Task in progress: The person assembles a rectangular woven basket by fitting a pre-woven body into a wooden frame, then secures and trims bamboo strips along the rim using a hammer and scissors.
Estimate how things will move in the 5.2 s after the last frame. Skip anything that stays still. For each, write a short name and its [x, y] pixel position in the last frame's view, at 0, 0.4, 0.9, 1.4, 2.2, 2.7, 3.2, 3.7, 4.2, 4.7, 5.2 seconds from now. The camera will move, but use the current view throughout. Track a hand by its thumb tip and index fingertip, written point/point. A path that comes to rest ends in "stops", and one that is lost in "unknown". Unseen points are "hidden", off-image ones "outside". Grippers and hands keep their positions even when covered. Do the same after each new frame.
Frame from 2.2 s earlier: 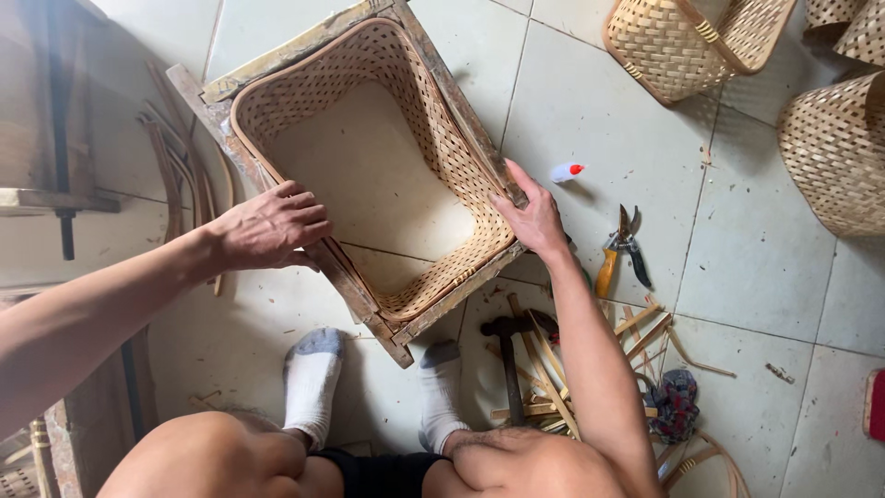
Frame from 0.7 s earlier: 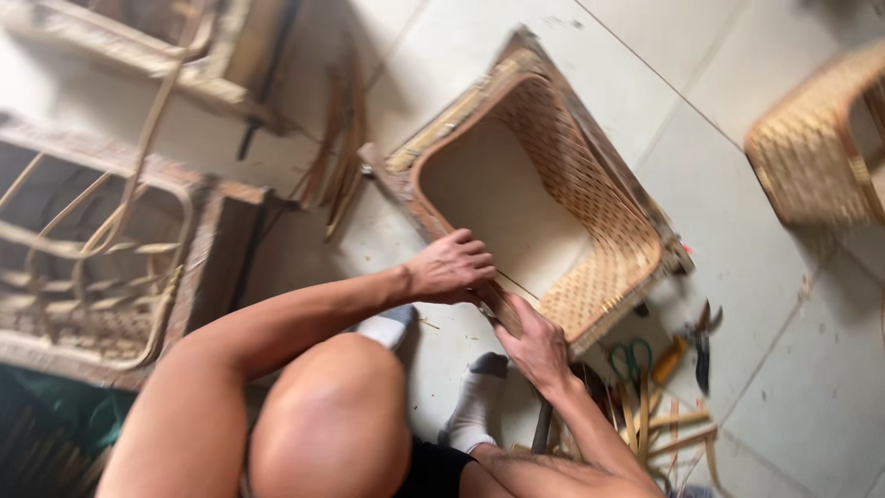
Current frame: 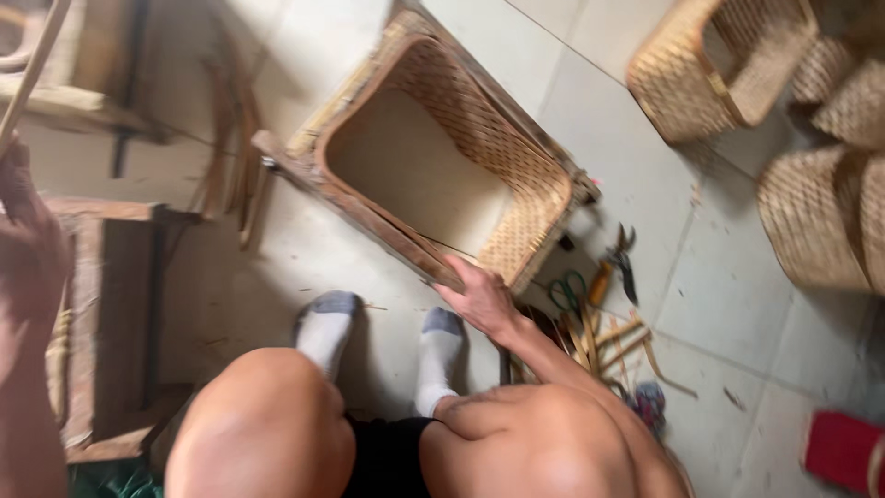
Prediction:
woven basket body in wooden frame: [440, 166] [432, 168] [438, 170] [433, 209] [426, 205] [415, 206] [420, 196] [400, 196] [400, 212] [401, 195] [403, 201]
bent bamboo rim strip: [35, 66] [625, 178] [527, 124] [483, 149] [504, 148] [498, 169] [498, 173] [478, 175] [473, 161] [476, 146] [470, 143]
left hand: [59, 199]/[63, 181] [381, 220]/[419, 212] [343, 143]/[300, 112] [337, 233]/[323, 184] [441, 153]/[439, 126] [469, 166]/[462, 166] [455, 187]/[454, 182] [430, 189]/[419, 188] [449, 183]/[465, 160] [459, 175]/[459, 146] [440, 172]/[449, 155]
right hand: [435, 291]/[444, 256] [619, 226]/[606, 201] [591, 218]/[603, 193] [553, 222]/[560, 202] [548, 221]/[553, 228] [553, 217]/[540, 234] [535, 204]/[578, 173] [515, 193]/[549, 197] [526, 198]/[541, 213] [531, 184]/[543, 198] [508, 209]/[559, 193]

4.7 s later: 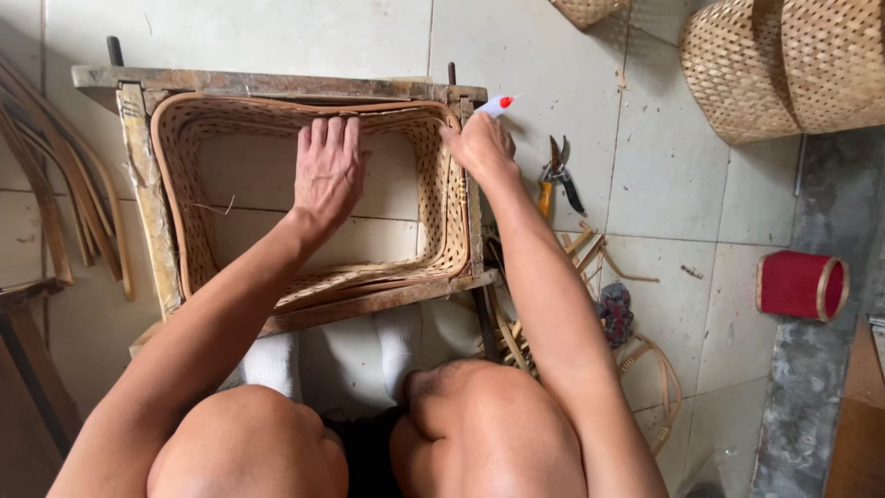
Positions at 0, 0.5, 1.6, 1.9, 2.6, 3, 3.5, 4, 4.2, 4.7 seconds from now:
bent bamboo rim strip: [373, 118] [364, 119] [364, 120] [338, 284] [287, 281] [293, 301] [319, 305] [331, 293] stops
left hand: [364, 160]/[352, 127] [341, 163]/[344, 140] [339, 165]/[345, 137] [291, 222]/[287, 225] [256, 294]/[254, 297] [268, 299]/[269, 299] [316, 303]/[318, 287] [295, 330]/[303, 287] [292, 333]/[302, 294] [280, 311]/[301, 254]
right hand: [446, 139]/[464, 149] [429, 177]/[478, 141] [450, 203]/[482, 186] [416, 204]/[420, 182] [301, 275]/[323, 272] [315, 292]/[324, 284] [322, 288]/[341, 303] [375, 319]/[361, 278] [371, 317]/[360, 285] [371, 326]/[355, 278]

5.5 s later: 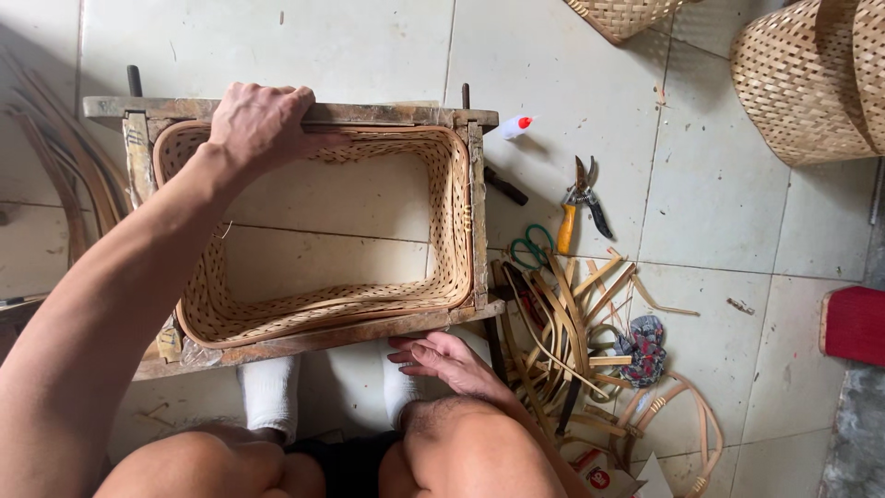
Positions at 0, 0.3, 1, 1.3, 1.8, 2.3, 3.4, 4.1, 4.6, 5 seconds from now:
woven basket body in wooden frame: [318, 228] [315, 225] [295, 140] [305, 87] [333, 131] [337, 113] [339, 186] [313, 170] [311, 177] [319, 172]
dark-bladed knife with wooden handle: [570, 401] [570, 401] hidden hidden hidden hidden [570, 375] [485, 340] [395, 311] [392, 303]
left hand: [345, 148]/[293, 121] [343, 144]/[297, 121] [255, 60]/[196, 56] [239, 87]/[154, 81] [274, 266]/[262, 222] [279, 236]/[253, 198] [312, 325]/[285, 289] [305, 285]/[310, 266] [316, 296]/[322, 259] [334, 310]/[336, 258]
right hand: [417, 346]/[400, 338] [462, 352]/[446, 357] [418, 220]/[410, 197] [397, 84]/[441, 61] [324, 61]/[346, 6] [372, 270]/[368, 219] [560, 391]/[569, 387] [491, 383]/[496, 326] [405, 336]/[399, 300] [405, 335]/[396, 295]

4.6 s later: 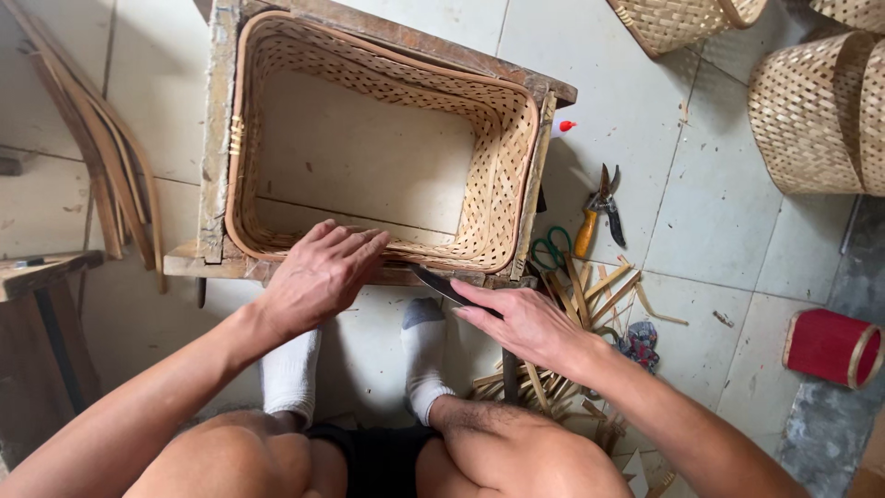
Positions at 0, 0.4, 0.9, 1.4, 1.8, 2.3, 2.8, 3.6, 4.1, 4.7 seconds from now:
dark-bladed knife with wooden handle: [449, 289] [440, 281] [572, 281] [577, 323] [534, 316] stops
green-handled scissors: [552, 253] [552, 253] [552, 253] [552, 253] [552, 253] [552, 253] [552, 253] [541, 224] [544, 209] [535, 265]
left hand: [375, 267]/[383, 230] [385, 283]/[393, 231] [381, 282]/[386, 241] [397, 271]/[414, 242] [303, 275]/[301, 233] [296, 272]/[303, 221] [289, 259]/[306, 223] [299, 270]/[318, 227] [306, 265]/[328, 227] [299, 263]/[319, 222]
right hand: [463, 314]/[454, 278] [454, 314]/[449, 274] [574, 317]/[579, 276] [563, 335]/[580, 329] [437, 295]/[460, 249] [381, 280]/[385, 237] [471, 281]/[492, 255] [548, 219]/[545, 211] [530, 217]/[540, 215] [513, 258]/[532, 246]

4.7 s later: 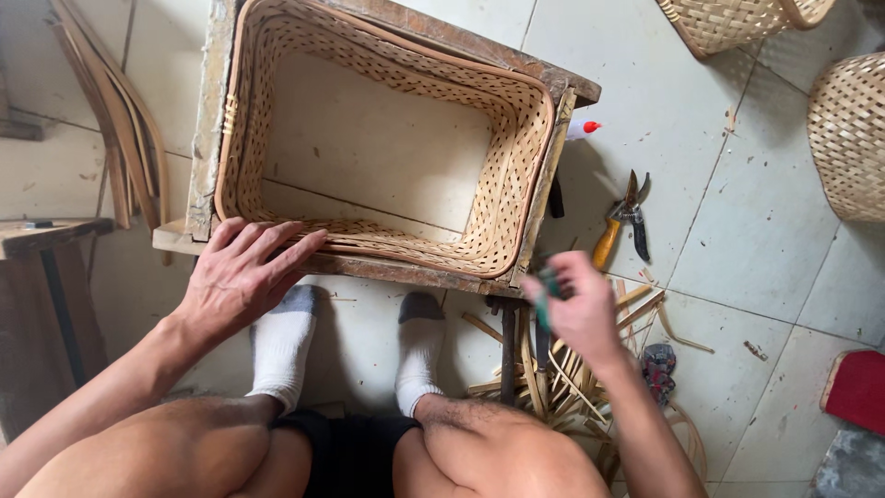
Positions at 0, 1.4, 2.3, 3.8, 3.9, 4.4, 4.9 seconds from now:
woven basket body in wooden frame: [380, 141] [380, 131] [384, 132] [390, 134] [390, 137] [392, 135] [400, 137]
green-handled scissors: [548, 293] [426, 261] [409, 247] [386, 248] [385, 248] [383, 250] [369, 247]
left hand: [300, 266]/[323, 228] [303, 262]/[324, 215] [303, 262]/[323, 216] [264, 255]/[273, 223] stops
right hand: [524, 283]/[546, 273] [407, 284]/[445, 259] [397, 277]/[426, 243] [369, 274]/[409, 242] [368, 273]/[406, 241] [367, 273]/[407, 246] [349, 273]/[393, 244]

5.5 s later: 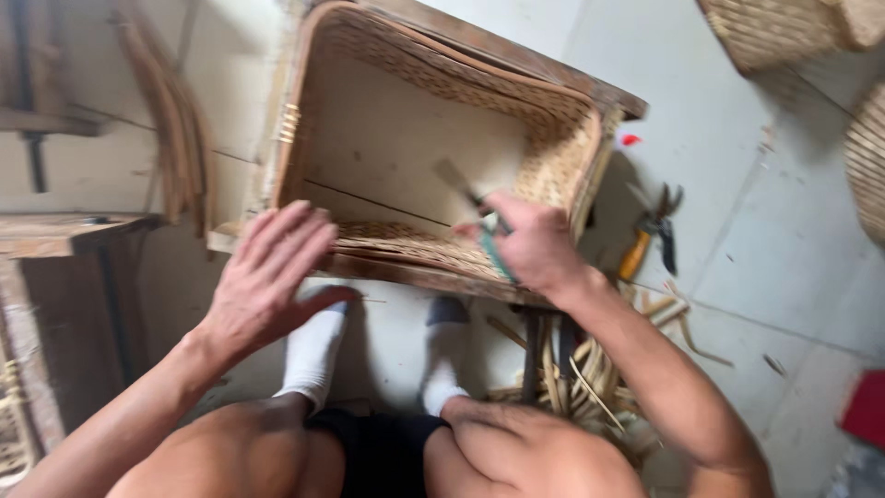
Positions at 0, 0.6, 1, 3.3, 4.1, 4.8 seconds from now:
woven basket body in wooden frame: [431, 149] [430, 151] [423, 153] [407, 132] [409, 148] [417, 135]
dark-bladed knife with wooden handle: [566, 346] [566, 346] [566, 346] [577, 330] outside outside
green-handled scissors: [484, 221] [625, 341] [593, 315] [603, 306] stops
left hand: [351, 296]/[335, 227] [418, 282]/[433, 254] [428, 294]/[440, 243] [272, 45]/outside [316, 22]/outside [321, 21]/outside
right hand: [458, 239]/[484, 228] [609, 334]/[613, 350] [600, 313]/[610, 318] [570, 355]/[578, 354] outside outside

